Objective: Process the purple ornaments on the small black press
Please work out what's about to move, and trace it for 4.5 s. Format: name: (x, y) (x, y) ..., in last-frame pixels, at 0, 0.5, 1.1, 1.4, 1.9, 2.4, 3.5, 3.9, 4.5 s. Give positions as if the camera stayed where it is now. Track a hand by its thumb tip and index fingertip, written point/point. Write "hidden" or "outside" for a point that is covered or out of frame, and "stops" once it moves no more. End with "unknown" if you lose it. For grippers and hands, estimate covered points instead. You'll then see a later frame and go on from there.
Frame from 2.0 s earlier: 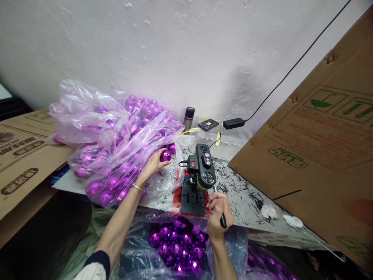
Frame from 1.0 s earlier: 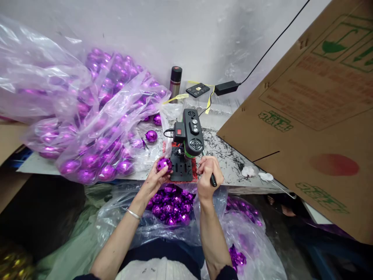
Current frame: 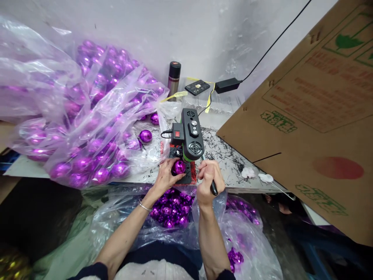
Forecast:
shiny purple ball ornament: (179, 167) (181, 166) (182, 167) (182, 168) (181, 166) (176, 186) hidden hidden hidden
shiny purple ball ornament: (145, 137) (145, 137) (145, 137) (145, 137) (145, 137) (145, 137) (167, 165) (177, 164) (181, 165)
black press lever handle: (212, 185) (209, 186) (203, 188) (203, 189) (202, 188) (212, 184) (216, 178) (216, 181) (204, 187)
left hand: (184, 173)/(179, 160) (188, 173)/(181, 159) (188, 173)/(181, 160) (188, 173)/(181, 160) (187, 172)/(181, 159) (179, 193)/(177, 178) (169, 165)/(166, 158) (180, 170)/(174, 159) (184, 171)/(178, 159)
right hand: (209, 167)/(197, 179) (207, 170)/(195, 180) (203, 178)/(192, 183) (203, 177)/(192, 183) (201, 177)/(190, 182) (210, 166)/(198, 178) (215, 158)/(202, 175) (214, 161)/(201, 177) (203, 175)/(192, 182)

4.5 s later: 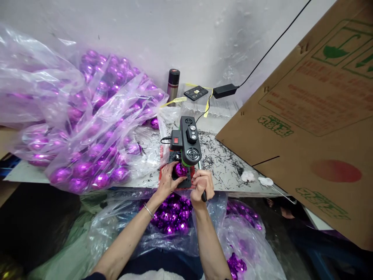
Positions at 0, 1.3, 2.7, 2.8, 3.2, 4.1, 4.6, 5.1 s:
shiny purple ball ornament: (132, 148) (132, 148) (154, 161) (161, 166) (177, 169) (173, 166) (176, 168) (180, 170)
black press lever handle: (203, 191) (205, 191) (211, 188) (213, 186) (211, 188) stops
left hand: (184, 175)/(178, 163) (185, 174)/(179, 162) (149, 155)/(155, 157) (159, 162)/(161, 161) (181, 175)/(175, 163) (176, 172)/(174, 160) (176, 175)/(175, 160) (182, 176)/(180, 163)
right hand: (202, 179)/(192, 186) (205, 177)/(194, 185) (209, 169)/(197, 181) (211, 167)/(198, 180) (209, 170)/(197, 182) stops

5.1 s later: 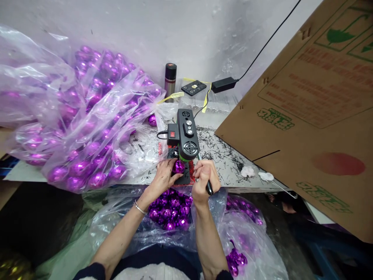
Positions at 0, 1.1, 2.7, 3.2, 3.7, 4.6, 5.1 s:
shiny purple ball ornament: (152, 120) (152, 120) (152, 119) (158, 157) (166, 161) (179, 167) (177, 163)
black press lever handle: (208, 185) (201, 188) (204, 190) (211, 180) (211, 182) (212, 182) (214, 179)
left hand: (182, 173)/(179, 160) (184, 172)/(179, 160) (160, 121)/(156, 119) (160, 155)/(160, 150) unknown
right hand: (207, 167)/(195, 180) (201, 178)/(190, 183) (202, 173)/(192, 183) (209, 160)/(197, 177) (210, 162)/(198, 178) (210, 161)/(198, 177) (212, 157)/(199, 175)

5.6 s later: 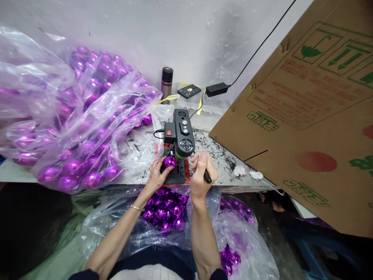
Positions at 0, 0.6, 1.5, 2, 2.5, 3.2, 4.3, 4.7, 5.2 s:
shiny purple ball ornament: (170, 162) (173, 164) (175, 165) (176, 166) (177, 166) (174, 172) hidden hidden hidden
shiny purple ball ornament: hidden hidden hidden hidden hidden hidden (137, 131) (149, 163) (164, 163)
black press lever handle: (206, 174) (205, 176) (203, 179) (196, 184) (195, 184) (206, 178) (199, 182) (201, 180) (204, 177)
left hand: (171, 166)/(167, 157) (175, 170)/(170, 159) (177, 172)/(172, 159) (177, 173)/(173, 160) (177, 172)/(173, 160) (176, 183)/(171, 167) (143, 136)/(137, 127) (145, 161)/(149, 158) (165, 163)/(161, 158)
right hand: (204, 155)/(193, 172) (204, 156)/(192, 173) (201, 161)/(190, 175) (195, 173)/(185, 179) (195, 173)/(185, 180) (203, 161)/(192, 175) (199, 166)/(188, 176) (201, 162)/(189, 174) (203, 158)/(191, 172)

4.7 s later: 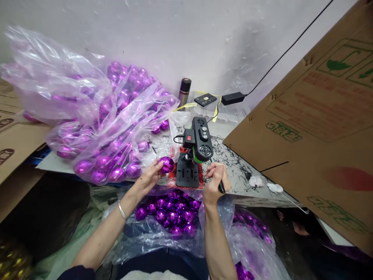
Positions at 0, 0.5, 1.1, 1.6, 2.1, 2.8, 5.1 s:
shiny purple ball ornament: (167, 164) (179, 166) (185, 168) (189, 170) (190, 171) (191, 170) hidden
black press lever handle: (220, 184) (224, 181) (224, 182) (218, 186) (213, 188) (206, 187) (221, 177)
clear plastic bag with some purple ornaments: (170, 219) (170, 219) (170, 219) (170, 219) (170, 219) (170, 219) (149, 232)
left hand: (164, 162)/(166, 160) (180, 165)/(175, 161) (189, 175)/(183, 163) (193, 177)/(186, 165) (192, 178)/(186, 166) (192, 177)/(187, 165) (103, 200)/(94, 203)
right hand: (221, 167)/(207, 178) (224, 163)/(210, 176) (224, 164)/(209, 176) (217, 172)/(205, 180) (212, 178)/(202, 184) (210, 179)/(200, 184) unknown

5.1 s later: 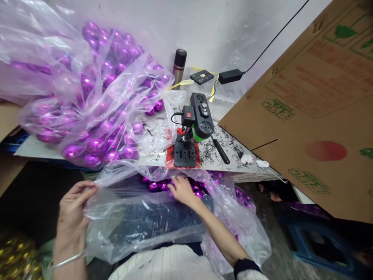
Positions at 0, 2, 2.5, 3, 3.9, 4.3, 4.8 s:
shiny purple ball ornament: hidden hidden hidden hidden (177, 151) (184, 152) (186, 153)
black press lever handle: (221, 152) (221, 152) (221, 152) (221, 152) (221, 152) (221, 152) (221, 160)
large pinkish plastic bag of purple ornaments: (92, 95) (109, 94) (98, 100) (94, 99) stops
clear plastic bag with some purple ornaments: (152, 208) (173, 189) stops
left hand: (100, 184)/(91, 187) (82, 12)/(76, 11) (53, 65)/(41, 53) (162, 129)/(163, 122) (180, 152)/(174, 145) (187, 157)/(181, 146) (189, 159)/(183, 146)

